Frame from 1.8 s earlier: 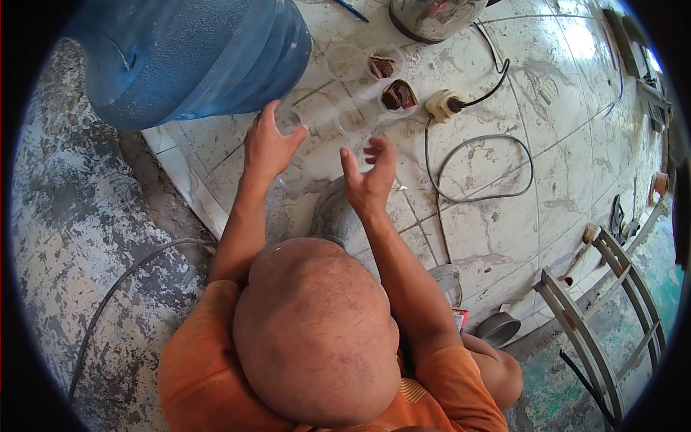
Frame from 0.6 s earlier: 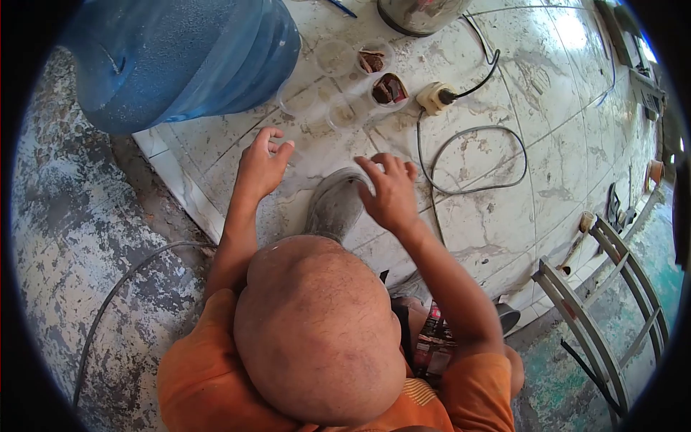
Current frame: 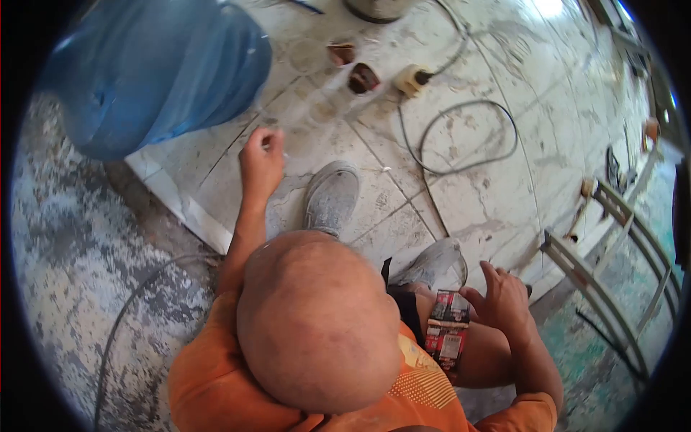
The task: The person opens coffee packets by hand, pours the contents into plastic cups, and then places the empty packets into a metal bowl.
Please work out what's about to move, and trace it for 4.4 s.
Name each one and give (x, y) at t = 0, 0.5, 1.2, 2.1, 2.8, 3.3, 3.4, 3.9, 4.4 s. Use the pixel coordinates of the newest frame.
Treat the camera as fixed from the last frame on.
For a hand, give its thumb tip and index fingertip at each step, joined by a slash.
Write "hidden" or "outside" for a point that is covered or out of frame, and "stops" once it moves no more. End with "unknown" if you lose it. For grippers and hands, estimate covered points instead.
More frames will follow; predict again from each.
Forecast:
red and black coffee packet: (450, 308) (448, 293) (468, 350) (608, 347) (576, 338) (594, 342) (593, 323) (595, 324) (585, 343)
strip of red and black coffee packets: (445, 343) (455, 358) (464, 380) (424, 377) (434, 382) (429, 372) stops
left hand: (280, 131)/(276, 139) (435, 234)/(439, 177) (482, 356)/(492, 336) (639, 352)/(636, 332) (605, 341)/(600, 321) (620, 348)/(623, 326) (632, 314)/(634, 297) (628, 294)/(627, 273) (596, 335)/(602, 333)
right hand: (466, 292)/(482, 269) (441, 324)/(445, 311) (478, 349)/(471, 339) (450, 389)/(454, 379) (468, 428)/(477, 410) (609, 352)/(607, 338) (614, 366)/(623, 353) (583, 359)/(593, 372) (604, 343)/(606, 344)

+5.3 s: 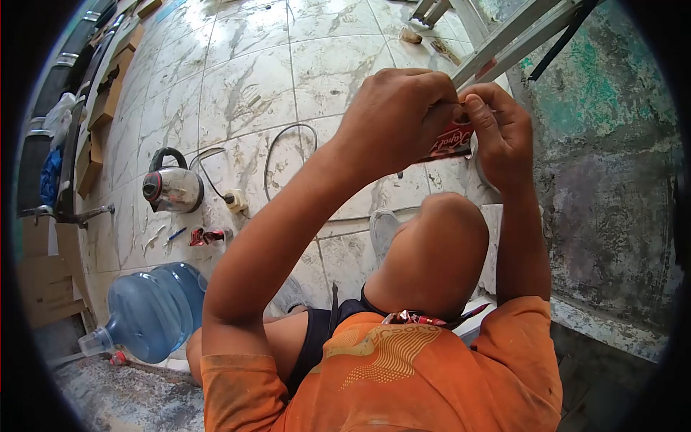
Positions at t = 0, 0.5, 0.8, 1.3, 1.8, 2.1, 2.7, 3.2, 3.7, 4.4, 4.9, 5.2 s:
red and black coffee packet: (451, 140) (467, 141) (463, 123) (453, 169) (496, 159) (480, 164) (480, 123) (481, 145) (241, 202) (206, 274) (217, 252) (217, 245)
left hand: (449, 109)/(441, 102) (467, 113)/(465, 106) (462, 75)/(452, 72) (450, 91)/(444, 92) (480, 159)/(467, 148) (476, 153)/(464, 141) (472, 131)/(468, 133) (460, 134)/(465, 131) (212, 199)/(210, 193) (204, 289)/(201, 284) (230, 273)/(215, 266) (234, 271)/(226, 268)
right hand: (468, 98)/(458, 101) (481, 83)/(473, 94) (504, 87)/(485, 79) (507, 170)/(505, 148) (506, 138)/(502, 135) (489, 129)/(491, 127) (499, 97)/(491, 102) (529, 139)/(525, 143) (468, 151)/(464, 141) (207, 263)/(206, 268) (218, 244)/(213, 244) (220, 237)/(212, 237)

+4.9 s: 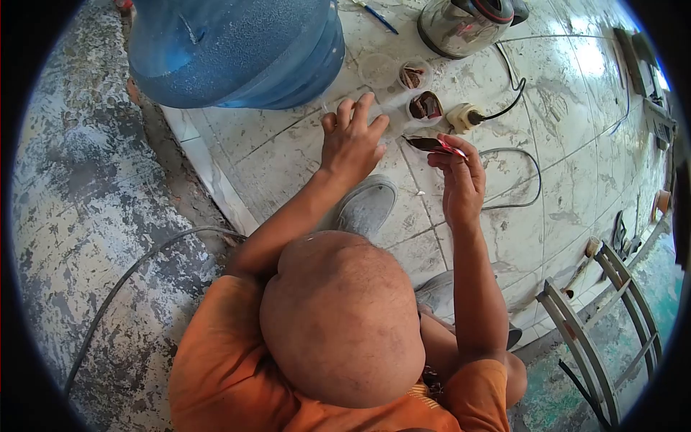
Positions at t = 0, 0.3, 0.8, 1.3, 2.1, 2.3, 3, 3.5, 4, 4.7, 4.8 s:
red and black coffee packet: (434, 146) (446, 147) (463, 155) (496, 161) (562, 162) (578, 167) (544, 190) (527, 175) (611, 231) (510, 376) (508, 367)
clear plastic cup: (387, 124) (390, 125) (425, 145) (445, 161) (491, 139) (512, 140) (495, 167) (480, 157) (415, 128) (369, 105) (372, 107)
left hand: (381, 147)/(387, 122) (381, 146)/(383, 135) (439, 170)/(448, 126) (456, 186)/(481, 126) (503, 190)/(532, 99) (518, 191)/(548, 98) (495, 204)/(522, 126) (487, 194)/(508, 117) (424, 155)/(439, 88) (396, 131)/(401, 96) (401, 134)/(404, 99)
right hand: (454, 154)/(444, 136) (466, 157)/(458, 138) (472, 180)/(468, 149) (481, 191)/(480, 158) (528, 218)/(529, 193) (542, 230)/(541, 205) (525, 247)/(520, 240) (514, 237)/(512, 231) (626, 261)/(627, 251) (507, 380)/(508, 379) (506, 376)/(508, 375)

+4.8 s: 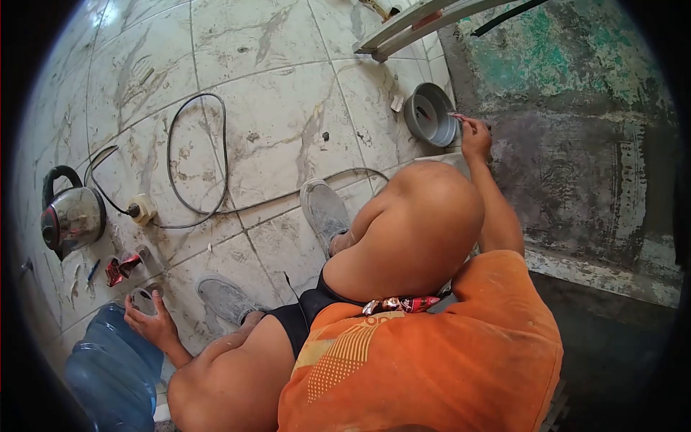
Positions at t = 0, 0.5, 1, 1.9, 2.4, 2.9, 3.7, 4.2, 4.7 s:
red and black coffee packet: hidden hidden hidden hidden hidden hidden (174, 349) (205, 422) outside
strip of red and black coffee packets: (402, 306) (402, 306) (395, 310) (382, 317) (304, 289) (48, 271) (256, 310) (242, 390) outside
clear plastic cup: (142, 302) (145, 299) (159, 293) (158, 294) (155, 314) (152, 345) stops
left hand: (150, 293)/(126, 295) (156, 288)/(128, 291) (168, 285)/(142, 284) (176, 285)/(140, 293) (141, 344)/(106, 315) unknown
right hand: (471, 121)/(472, 117) (461, 117)/(460, 112) (430, 112)/(423, 106) (369, 330)/(370, 316) (281, 283)/(264, 254) unknown

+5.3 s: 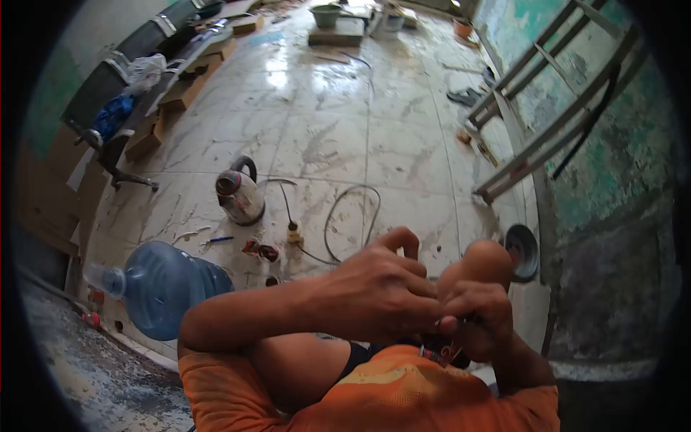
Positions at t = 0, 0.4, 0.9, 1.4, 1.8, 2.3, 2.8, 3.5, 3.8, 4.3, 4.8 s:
red and black coffee packet: (386, 262) (391, 272) (399, 274) (405, 283) (414, 257) (395, 228) (416, 216) (445, 197) (411, 208) (305, 238) (247, 267)
strip of red and black coffee packets: (445, 348) (452, 322) (470, 352) (449, 359) (457, 353) (457, 353) (457, 353) (457, 353) (457, 353) hidden hidden
left hand: (436, 323)/(411, 318) (409, 280)/(397, 265) (411, 260)/(396, 258) (411, 274)/(405, 272) (424, 232)/(416, 240) (391, 191)/(396, 195) (393, 217)/(385, 211) (438, 205)/(424, 199) (398, 202)/(396, 194) (294, 225)/(285, 228) (230, 272)/(234, 266)
right hand: (434, 323)/(442, 319) (496, 297)/(489, 303) (480, 336)/(481, 327) (442, 373)/(454, 343) (451, 289)/(463, 267) (420, 254)/(420, 243) (399, 202)/(403, 202) (477, 145)/(467, 149) (524, 193)/(522, 196) (517, 231)/(520, 226) (315, 250)/(297, 236)

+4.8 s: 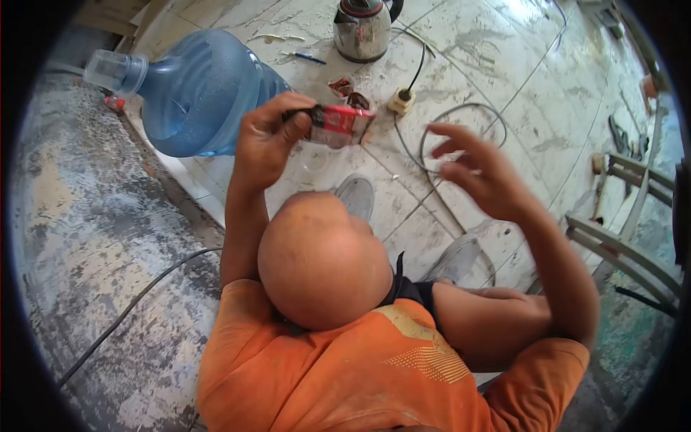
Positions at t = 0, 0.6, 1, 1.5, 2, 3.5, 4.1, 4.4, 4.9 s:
red and black coffee packet: (337, 124) (352, 101) (364, 98) (367, 82) (351, 86) (349, 120) (330, 122) (328, 119) (355, 124)
clear plastic cup: hidden (309, 92) (318, 95) (310, 92) (327, 98) (347, 122) (346, 124) (351, 128) (355, 129)
left hand: (306, 119)/(317, 111) (310, 95)/(307, 78) (320, 107)/(311, 78) (319, 104)/(297, 71) (350, 123)/(322, 56) (369, 148)/(345, 76) (372, 161)/(349, 80) (373, 163)/(352, 82) (375, 170)/(359, 84)
right hand: (443, 167)/(432, 130) (376, 100)/(369, 98) (388, 97)/(380, 90) (398, 79)/(391, 74) (372, 112)/(359, 97) (355, 135)/(347, 111) (333, 144)/(366, 78) (322, 155)/(352, 90) (363, 129)/(360, 89)

